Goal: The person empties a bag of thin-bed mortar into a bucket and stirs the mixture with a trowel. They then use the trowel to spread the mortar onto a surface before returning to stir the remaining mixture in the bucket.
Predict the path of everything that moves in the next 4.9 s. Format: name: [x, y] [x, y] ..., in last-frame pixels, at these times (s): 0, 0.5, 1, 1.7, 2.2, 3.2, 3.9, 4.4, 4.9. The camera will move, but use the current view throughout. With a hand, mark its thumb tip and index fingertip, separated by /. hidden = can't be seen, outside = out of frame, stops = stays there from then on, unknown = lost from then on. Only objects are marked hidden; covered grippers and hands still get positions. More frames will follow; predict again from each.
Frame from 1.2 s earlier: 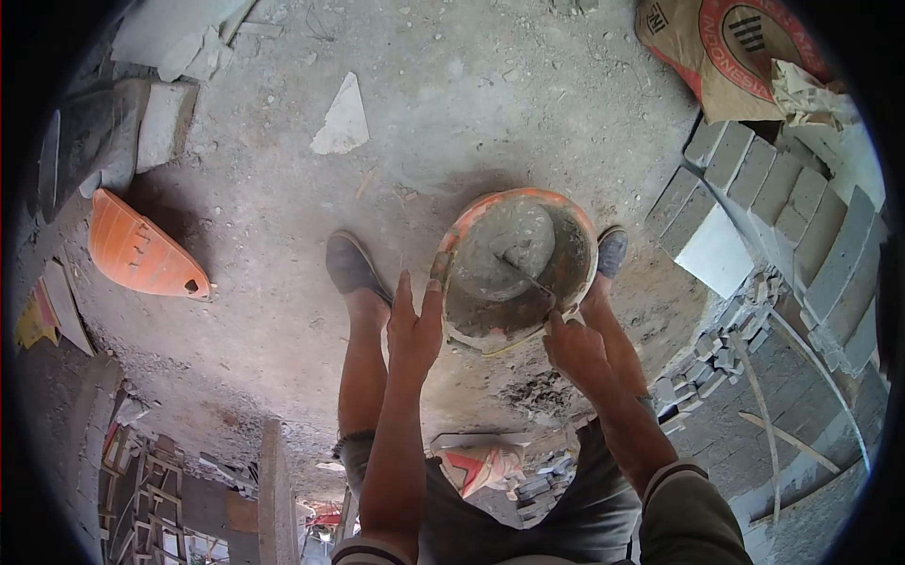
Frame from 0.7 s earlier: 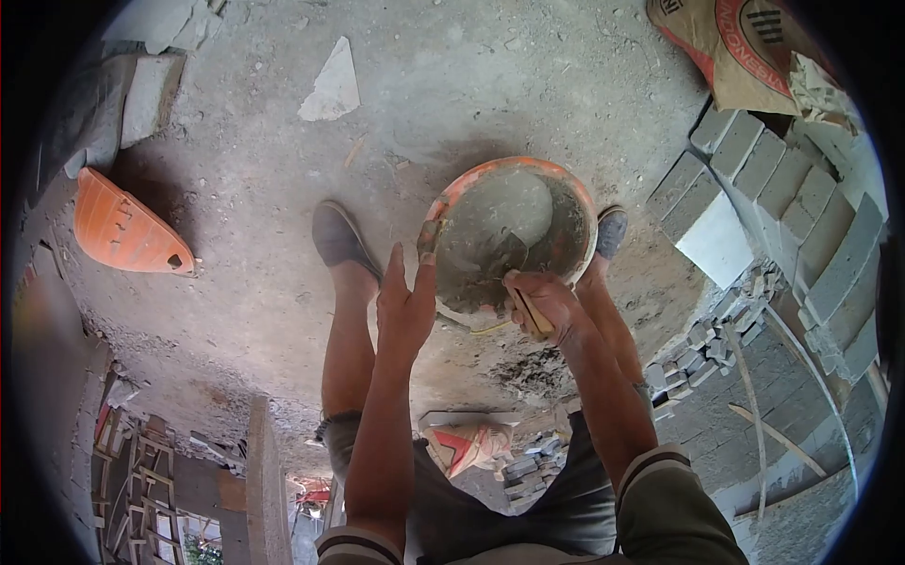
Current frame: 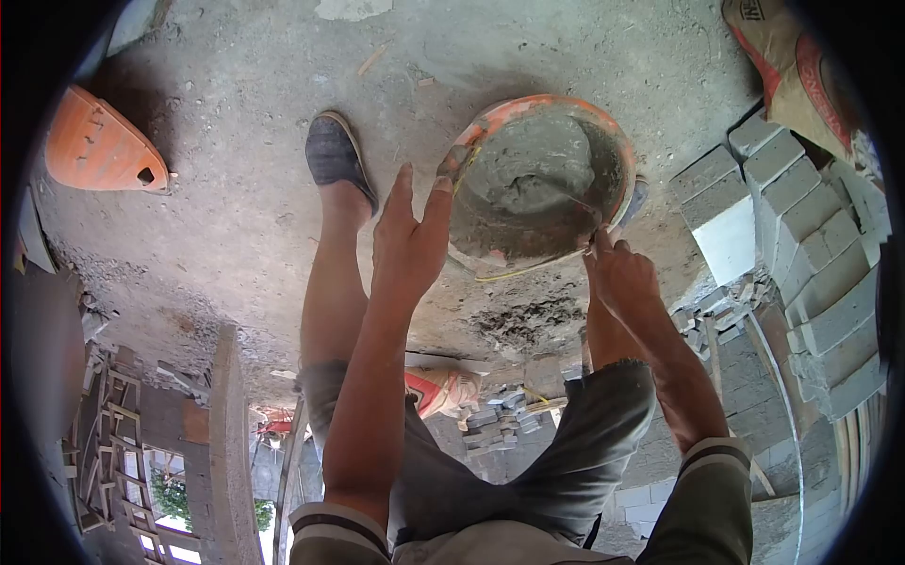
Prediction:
metal trowel with wooden handle: [584, 208] [556, 212] [576, 207] [541, 218] [527, 234] [563, 170] [541, 231] [536, 226] [521, 229]
right hand: [594, 258]/[599, 241] [560, 224]/[553, 233] [596, 249]/[597, 227] [548, 270]/[561, 249] [519, 252]/[519, 258] [569, 222]/[567, 209] [536, 283]/[543, 258] [521, 254]/[526, 252] [514, 247]/[520, 247]

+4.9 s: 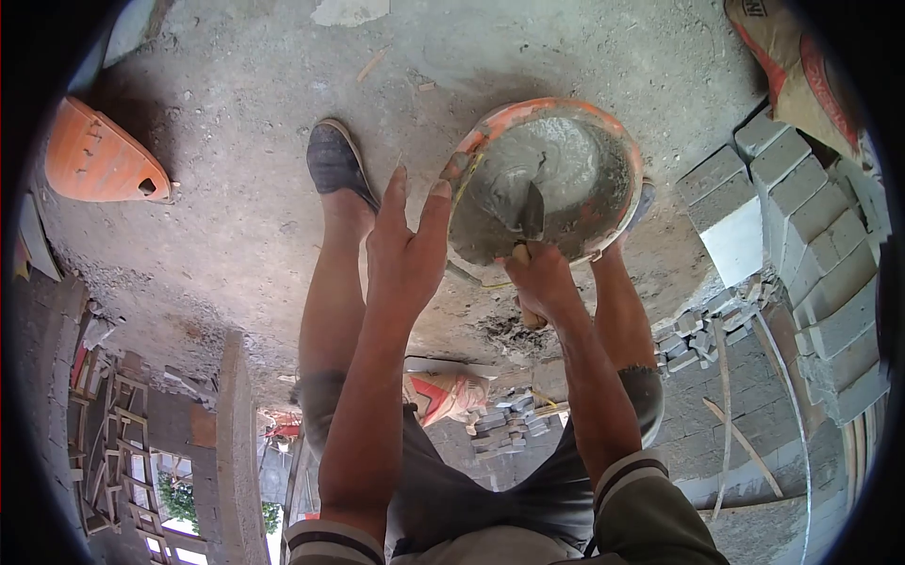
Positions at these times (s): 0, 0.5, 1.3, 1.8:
metal trowel with wooden handle: [526, 236] [529, 218] [549, 223] [590, 220]
right hand: [519, 255]/[525, 255] [531, 238]/[536, 242] [559, 254]/[564, 247] [611, 283]/[609, 257]

